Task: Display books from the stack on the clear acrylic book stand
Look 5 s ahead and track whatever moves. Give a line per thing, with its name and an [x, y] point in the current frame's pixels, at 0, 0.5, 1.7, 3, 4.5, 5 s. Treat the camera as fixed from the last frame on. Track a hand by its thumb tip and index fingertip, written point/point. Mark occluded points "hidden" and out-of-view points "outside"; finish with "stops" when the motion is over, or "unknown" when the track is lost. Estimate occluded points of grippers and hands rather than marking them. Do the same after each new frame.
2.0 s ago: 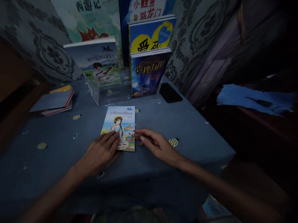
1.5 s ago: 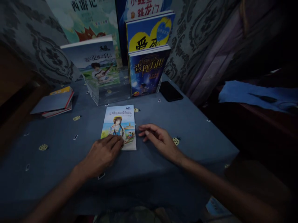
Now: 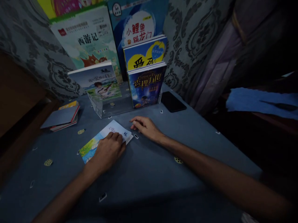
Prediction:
paperback with girl in straw hat on cover and blue back: [106, 142] [105, 147] [116, 155] [115, 147] [99, 126] [105, 123]
left hand: [123, 142]/[121, 142] [115, 138]/[111, 133] [105, 132]/[105, 134] [122, 135]/[123, 137] unknown
right hand: [134, 122]/[129, 122] [129, 130]/[129, 135] [128, 134]/[125, 126] [126, 126]/[121, 132] [116, 119]/[109, 117] [120, 126]/[116, 123]

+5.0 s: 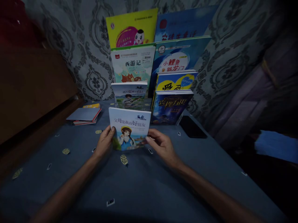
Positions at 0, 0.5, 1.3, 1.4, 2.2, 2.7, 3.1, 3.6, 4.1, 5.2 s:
paperback with girl in straw hat on cover and blue back: [129, 130] [134, 157] [134, 157] [134, 155] [133, 157] [133, 156] [142, 151] [136, 129] [134, 131] [136, 140]
left hand: [116, 127]/[119, 124] [117, 158]/[130, 153] [125, 144]/[130, 137] [128, 145]/[134, 138] [113, 169]/[126, 162] [118, 158]/[133, 161] [124, 146]/[127, 143] [120, 117]/[126, 118] [127, 128]/[127, 124] [129, 131]/[139, 139]
right hand: [145, 137]/[140, 133] [147, 155]/[138, 154] [148, 142]/[140, 134] [148, 142]/[141, 135] [150, 174]/[139, 166] [150, 168]/[141, 159] [155, 166]/[146, 151] [146, 133]/[144, 125] [142, 141]/[140, 134] [148, 137]/[137, 138]

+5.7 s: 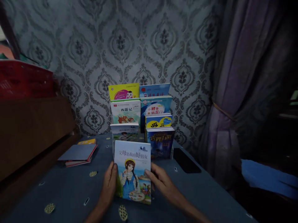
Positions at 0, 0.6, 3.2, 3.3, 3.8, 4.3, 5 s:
paperback with girl in straw hat on cover and blue back: [133, 172] [127, 158] [125, 134] stops
left hand: [116, 164]/[117, 161] [115, 160]/[117, 160] [115, 122]/[114, 120] [115, 121]/[114, 119] [115, 112]/[114, 111] [119, 109]/[115, 105] [116, 107]/[116, 107]
right hand: [144, 170]/[138, 166] [140, 161]/[136, 158] unknown

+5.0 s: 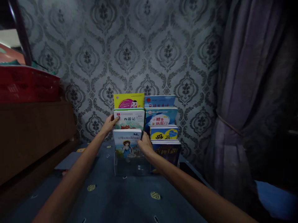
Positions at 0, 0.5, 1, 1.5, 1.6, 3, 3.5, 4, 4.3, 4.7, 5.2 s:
thin gray-blue notebook: [70, 161] [70, 161] [70, 161] [70, 161] [70, 161] [78, 163] [77, 163] [83, 188] outside [110, 219] outside
left hand: [120, 116]/[119, 115] [115, 135]/[116, 140] [115, 133]/[115, 136] [115, 133]/[114, 138] [115, 134]/[114, 139] [83, 181]/[83, 166] [85, 175]/[84, 167] [92, 203]/[90, 203] outside [98, 168]/[101, 177] unknown
right hand: [138, 140]/[139, 131] [137, 139]/[137, 137] [138, 137]/[138, 137] [138, 138]/[138, 139] [139, 139]/[138, 139] [124, 193]/[118, 189] [123, 195]/[116, 195] [118, 207]/[109, 199] outside [125, 211]/[125, 211] [128, 220]/[126, 220]

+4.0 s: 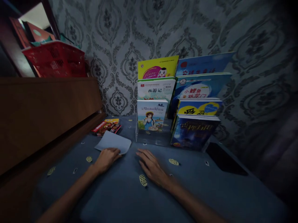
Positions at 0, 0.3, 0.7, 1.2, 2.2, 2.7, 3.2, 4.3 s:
thin gray-blue notebook: [114, 143] [122, 166] [137, 160] [142, 174] [141, 176] [141, 173] [142, 173] [142, 175]
left hand: [120, 154]/[119, 154] [134, 176]/[130, 178] [125, 128]/[128, 136] unknown
right hand: [141, 160]/[134, 154] [135, 182]/[133, 173] [148, 162]/[147, 163] [150, 168]/[148, 169] [145, 160]/[146, 153] [153, 158]/[148, 146] [153, 156]/[149, 146] [152, 158]/[147, 151]

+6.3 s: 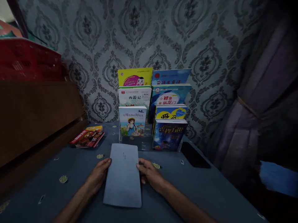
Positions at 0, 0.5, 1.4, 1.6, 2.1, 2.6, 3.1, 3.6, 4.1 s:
thin gray-blue notebook: [123, 174] [133, 122] stops
red folk culture book: [87, 138] [87, 138] [87, 138] [87, 138] [87, 138] [88, 137] [89, 144] [102, 173] [128, 180]
left hand: [116, 159]/[115, 162] [121, 118]/[121, 123] [121, 120]/[122, 119] [121, 118]/[122, 120] [122, 116]/[122, 118] [100, 147]/[96, 137] [94, 157]/[95, 148] [95, 205]/[104, 184] outside/[129, 195]
right hand: [134, 163]/[133, 165] [145, 124]/[145, 126] [144, 127]/[144, 118] [143, 125]/[143, 118] [143, 125]/[143, 118] [141, 128]/[143, 119] [134, 150]/[130, 143] [120, 166]/[117, 159] [108, 180]/[103, 173]

